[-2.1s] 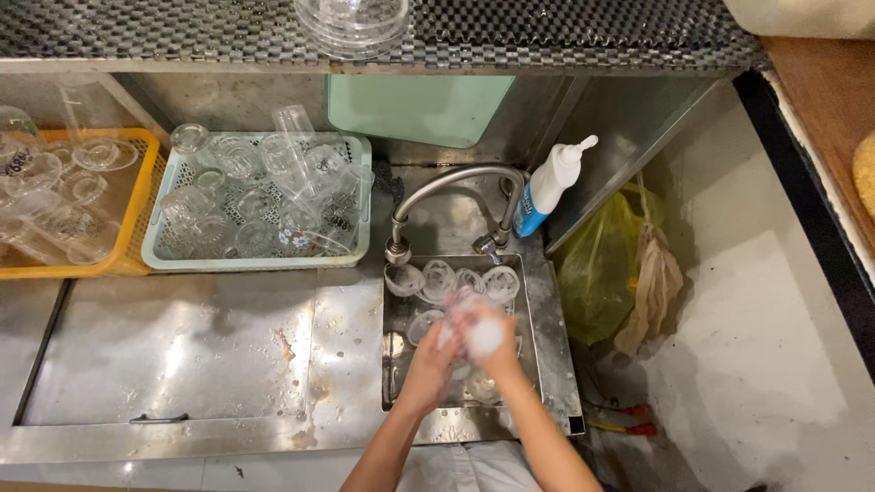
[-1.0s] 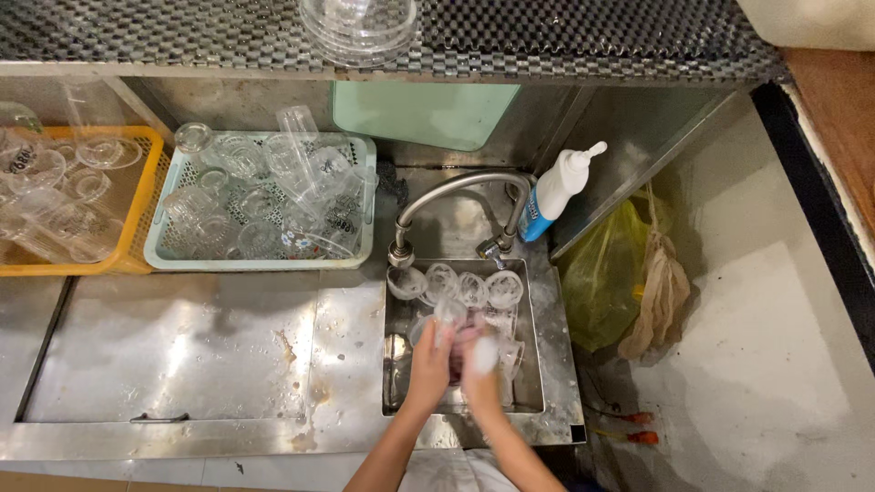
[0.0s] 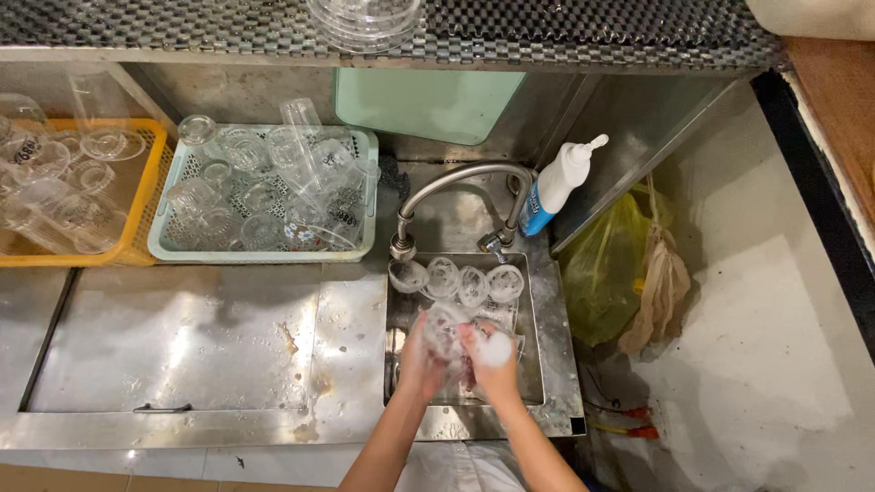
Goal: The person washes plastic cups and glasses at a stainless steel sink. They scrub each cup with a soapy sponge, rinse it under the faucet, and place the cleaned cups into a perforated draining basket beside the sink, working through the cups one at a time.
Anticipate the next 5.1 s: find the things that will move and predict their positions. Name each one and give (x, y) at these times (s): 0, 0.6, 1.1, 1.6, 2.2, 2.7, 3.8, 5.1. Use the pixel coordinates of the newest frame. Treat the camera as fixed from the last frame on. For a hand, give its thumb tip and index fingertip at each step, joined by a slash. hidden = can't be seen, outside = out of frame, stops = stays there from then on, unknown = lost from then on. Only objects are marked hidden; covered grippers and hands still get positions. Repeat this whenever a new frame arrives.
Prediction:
clear plastic cup: (444, 335) (439, 343) (440, 342) (438, 339) (439, 344) (417, 337) (449, 367) (460, 349)
red and white scrubbing sponge: (469, 347) (444, 352) (448, 347) (442, 350) (466, 351) (425, 328) (452, 364) (486, 339)
left hand: (423, 317)/(442, 317) (428, 319)/(439, 309) (425, 319)/(434, 315) (419, 321)/(427, 309) (419, 318)/(439, 307) (394, 310)/(415, 296) (443, 351)/(463, 329) (453, 332)/(453, 340)
right hand: (458, 335)/(464, 339) (432, 383)/(432, 363) (440, 390)/(431, 355) (435, 381)/(428, 358) (480, 329)/(475, 317) (438, 382)/(430, 361) (443, 384)/(443, 366) (491, 322)/(469, 314)

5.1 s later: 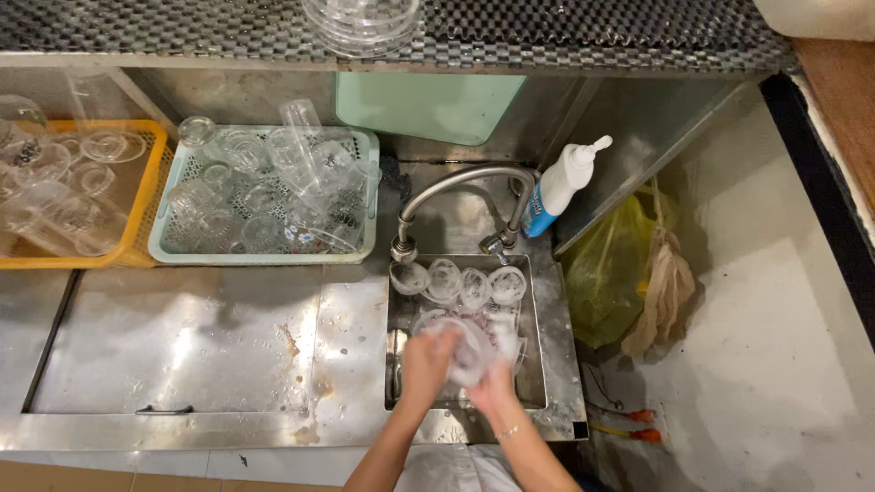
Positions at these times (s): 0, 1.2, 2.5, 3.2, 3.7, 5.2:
clear plastic cup: (462, 351) (419, 330) (414, 317) (428, 321) (434, 326) (429, 316)
red and white scrubbing sponge: (488, 342) (552, 278) stops
steel gooseneck faucet: (468, 174) (468, 174) (461, 183) (464, 186) (474, 209) (471, 208)
left hand: (455, 335)/(455, 342) (411, 336)/(414, 322) (402, 307)/(405, 299) (418, 311)/(426, 296) (433, 316)/(445, 302) (424, 307)/(430, 291)
right hand: (493, 324)/(470, 316) (507, 244)/(510, 243) (407, 263)/(408, 259) (412, 274)/(415, 267) (431, 301)/(432, 291) (425, 287)/(432, 285)

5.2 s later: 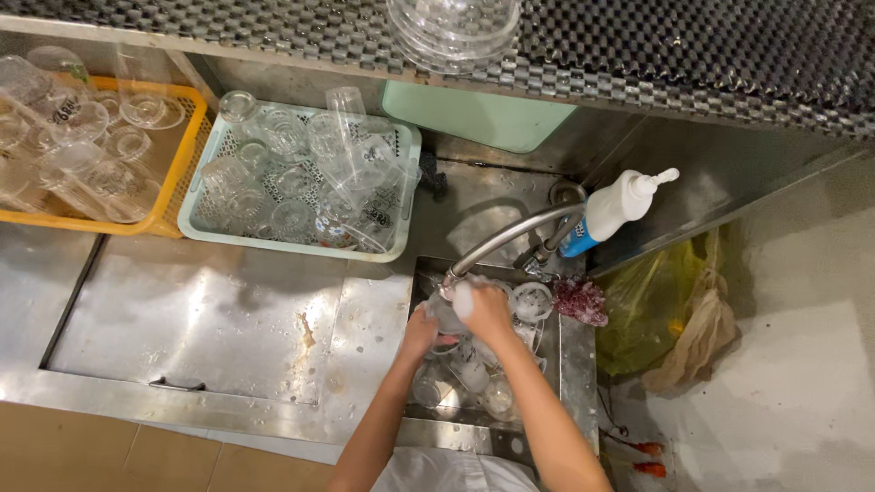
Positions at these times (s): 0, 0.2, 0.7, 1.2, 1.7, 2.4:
left hand: (442, 310)/(450, 294) (440, 308)/(446, 288) (445, 303)/(453, 315) (433, 310)/(447, 290) (453, 317)/(459, 302) (447, 299)/(448, 301)

